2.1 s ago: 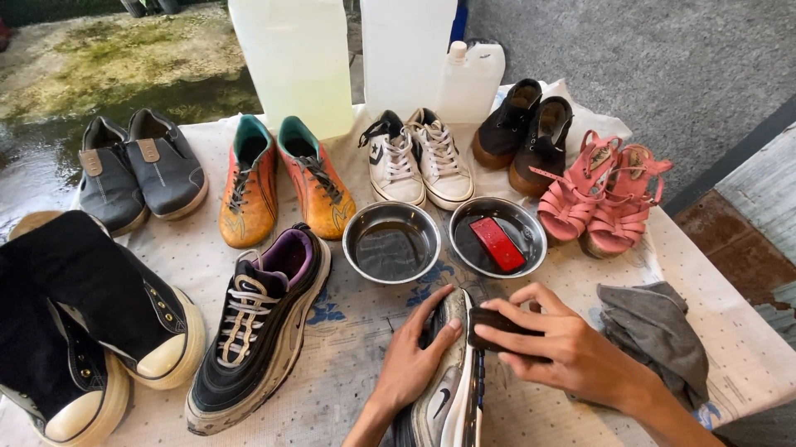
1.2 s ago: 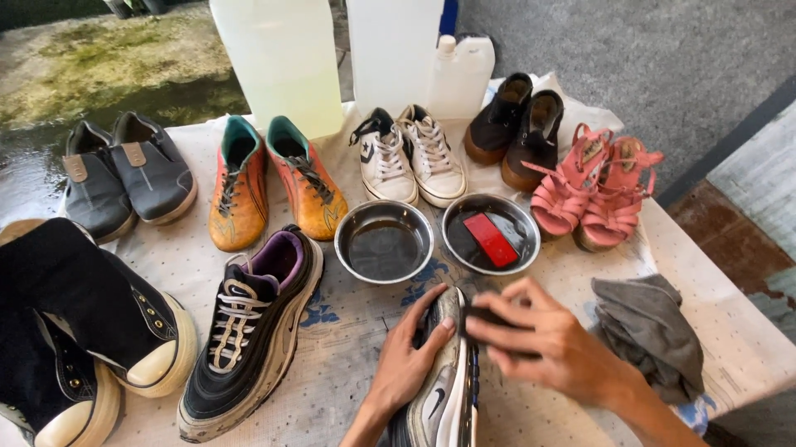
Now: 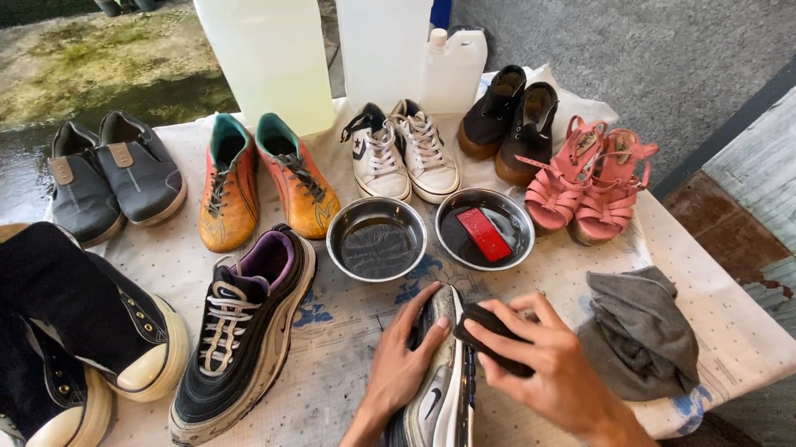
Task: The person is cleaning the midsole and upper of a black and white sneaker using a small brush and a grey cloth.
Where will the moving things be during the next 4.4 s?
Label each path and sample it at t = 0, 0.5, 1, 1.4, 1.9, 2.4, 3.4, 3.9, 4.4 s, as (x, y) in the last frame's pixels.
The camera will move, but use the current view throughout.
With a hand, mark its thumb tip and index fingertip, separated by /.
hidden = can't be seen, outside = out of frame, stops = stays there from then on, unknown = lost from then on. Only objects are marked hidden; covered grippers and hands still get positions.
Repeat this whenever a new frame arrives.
black shoe brush: (495, 339) (495, 362) (493, 350) (490, 334) (485, 318) (482, 313) (481, 309) (480, 292) (481, 300)
right hand: (480, 350)/(468, 315) (476, 394)/(471, 312) (496, 402)/(472, 315) (486, 385)/(469, 304) (479, 361)/(460, 297) (477, 354)/(460, 297) (474, 353)/(459, 301) (472, 341)/(457, 286) (474, 353)/(459, 300)

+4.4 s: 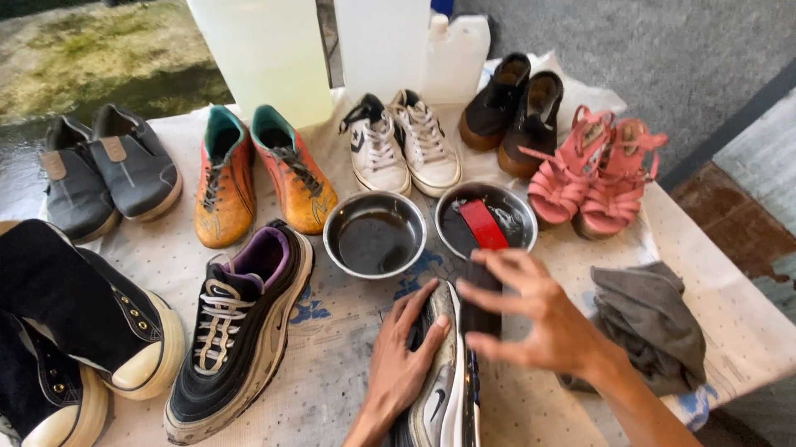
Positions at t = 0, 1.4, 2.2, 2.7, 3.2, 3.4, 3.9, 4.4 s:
black and white Nike sneaker: (439, 372) (456, 366) (448, 364) (442, 365) (454, 368) (465, 369) (457, 358) (465, 365)
black shoe brush: (480, 300) (561, 315) (542, 325) (536, 301) (549, 291) (556, 263) (551, 301) (558, 317)
left hand: (443, 319)/(436, 280) (481, 431)/(450, 277) (476, 436)/(435, 262) (475, 435)/(431, 261) (488, 446)/(446, 273) (493, 445)/(452, 272) (487, 421)/(436, 265) (507, 421)/(445, 270)
right hand: (472, 355)/(457, 300) (594, 384)/(543, 265) (506, 409)/(522, 322) (501, 365)/(521, 277) (515, 355)/(527, 263) (515, 342)/(537, 250) (511, 378)/(522, 295) (518, 370)/(529, 290)

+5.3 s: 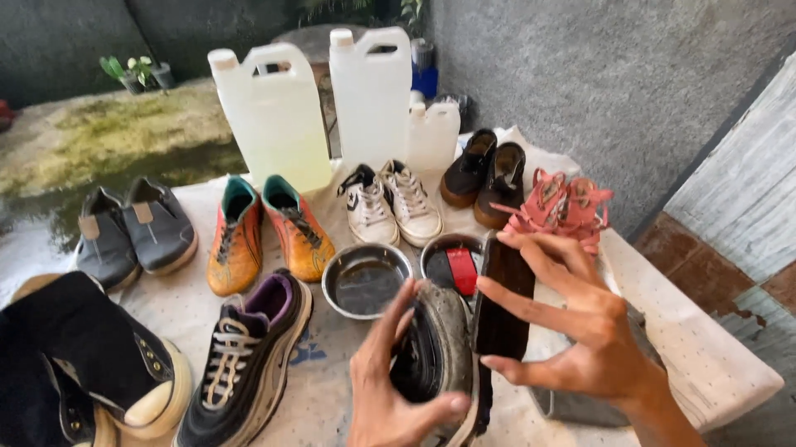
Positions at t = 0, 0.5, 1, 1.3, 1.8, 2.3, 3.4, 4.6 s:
black and white Nike sneaker: (442, 363) (444, 364) (450, 364) (455, 362) (469, 364) (475, 362) (438, 368) (419, 380)
black shoe brush: (502, 300) (505, 326) (514, 348) (518, 354) (532, 327) (543, 320) (491, 332) (479, 340)
left hand: (470, 395)/(414, 279) (460, 348)/(421, 282) (465, 340)/(419, 279) (476, 340)/(420, 279) (494, 341)/(431, 281) (494, 336)/(434, 280) (437, 315)/(395, 274) (429, 331)/(365, 278)
right hand: (483, 357)/(483, 285) (490, 384)/(484, 317) (495, 400)/(496, 336) (500, 404)/(496, 338) (515, 386)/(517, 319) (518, 380)/(522, 317) (480, 383)/(471, 313) (460, 391)/(464, 333)

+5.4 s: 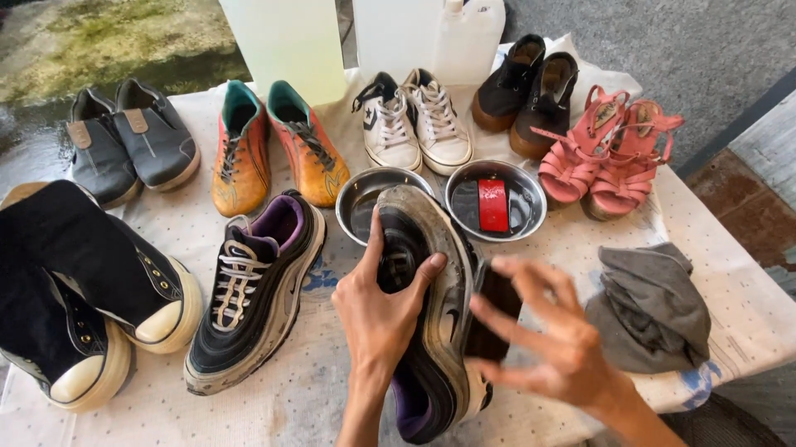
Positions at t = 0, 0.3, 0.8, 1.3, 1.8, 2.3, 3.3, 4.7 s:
black and white Nike sneaker: (438, 315) (439, 316) (429, 318) (427, 313) (426, 311) (417, 307) (421, 308) (440, 340)
black shoe brush: (493, 313) (499, 303) (483, 325) (478, 318) (477, 326) (482, 358) (526, 344) (475, 188)
left hand: (440, 255)/(372, 205) (440, 255)/(373, 206) (428, 254)/(363, 211) (425, 253)/(361, 211) (424, 251)/(365, 208) (413, 246)/(354, 212) (410, 247)/(352, 214) (456, 306)/(444, 274)
right hand: (468, 362)/(480, 303) (468, 354)/(481, 298) (466, 368)/(468, 313) (460, 367)/(465, 314) (460, 379)/(459, 321) (468, 398)/(460, 349) (507, 395)/(524, 325) (466, 223)/(465, 158)

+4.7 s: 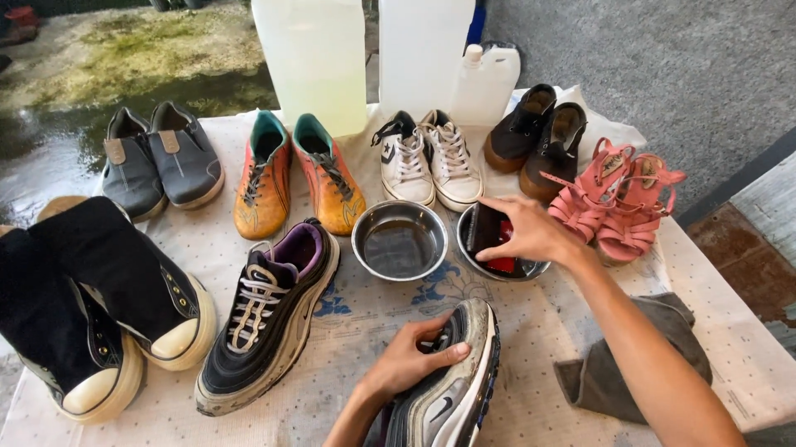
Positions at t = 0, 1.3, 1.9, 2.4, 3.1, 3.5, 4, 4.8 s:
black and white Nike sneaker: (448, 379) (443, 386) (436, 396) (435, 400) (430, 411) (426, 409) (430, 417) (423, 405)
black shoe brush: (488, 230) (408, 241) (394, 246) stops
grey cloth: (628, 363) (628, 363) (628, 363) (645, 384) (496, 368) outside (500, 370) (477, 441)
left hand: (467, 347)/(454, 312) (471, 363)/(462, 318) (466, 362)/(461, 317) (466, 363)/(459, 296) (460, 362)/(453, 300) stops
right hand: (477, 263)/(480, 200) (399, 265)/(407, 208) (540, 281)/(560, 234) (620, 345)/(631, 310) (485, 332)/(472, 320) (488, 440)/(465, 405) (495, 315)/(486, 288) outside

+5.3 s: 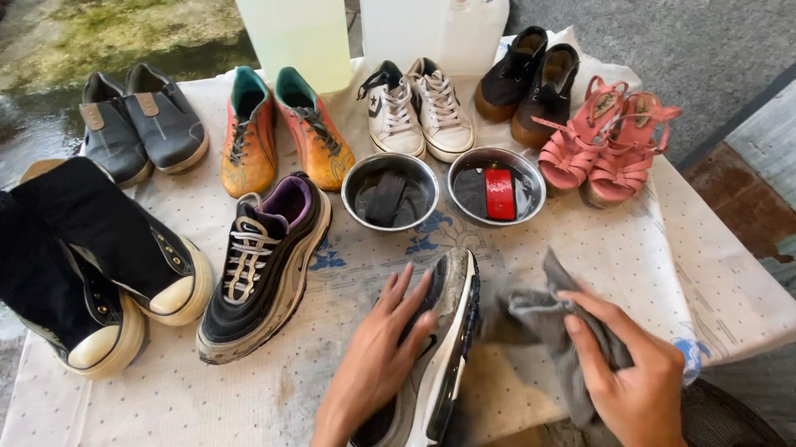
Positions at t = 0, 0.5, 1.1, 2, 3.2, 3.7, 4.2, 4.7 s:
black and white Nike sneaker: (432, 351) (427, 340) (430, 334) (428, 324) (426, 327) (451, 310) (455, 317) (450, 317)
grey cloth: (562, 329) (459, 237) (467, 220) (516, 196) (414, 356) (458, 348) (435, 437) (550, 344)
left hand: (433, 320)/(427, 275) (387, 394)/(389, 343) (406, 379)/(402, 342) (396, 360)/(394, 331) (397, 361)/(398, 337) (437, 325)/(439, 300) (435, 329)/(433, 304) (441, 331)/(430, 285)
right hand: (567, 322)/(561, 298) (474, 253)/(471, 238) (505, 263)/(494, 245) (506, 261)/(493, 242) (420, 406)/(411, 394) (476, 377)/(486, 318) outside/(421, 443) (504, 351)/(496, 317)

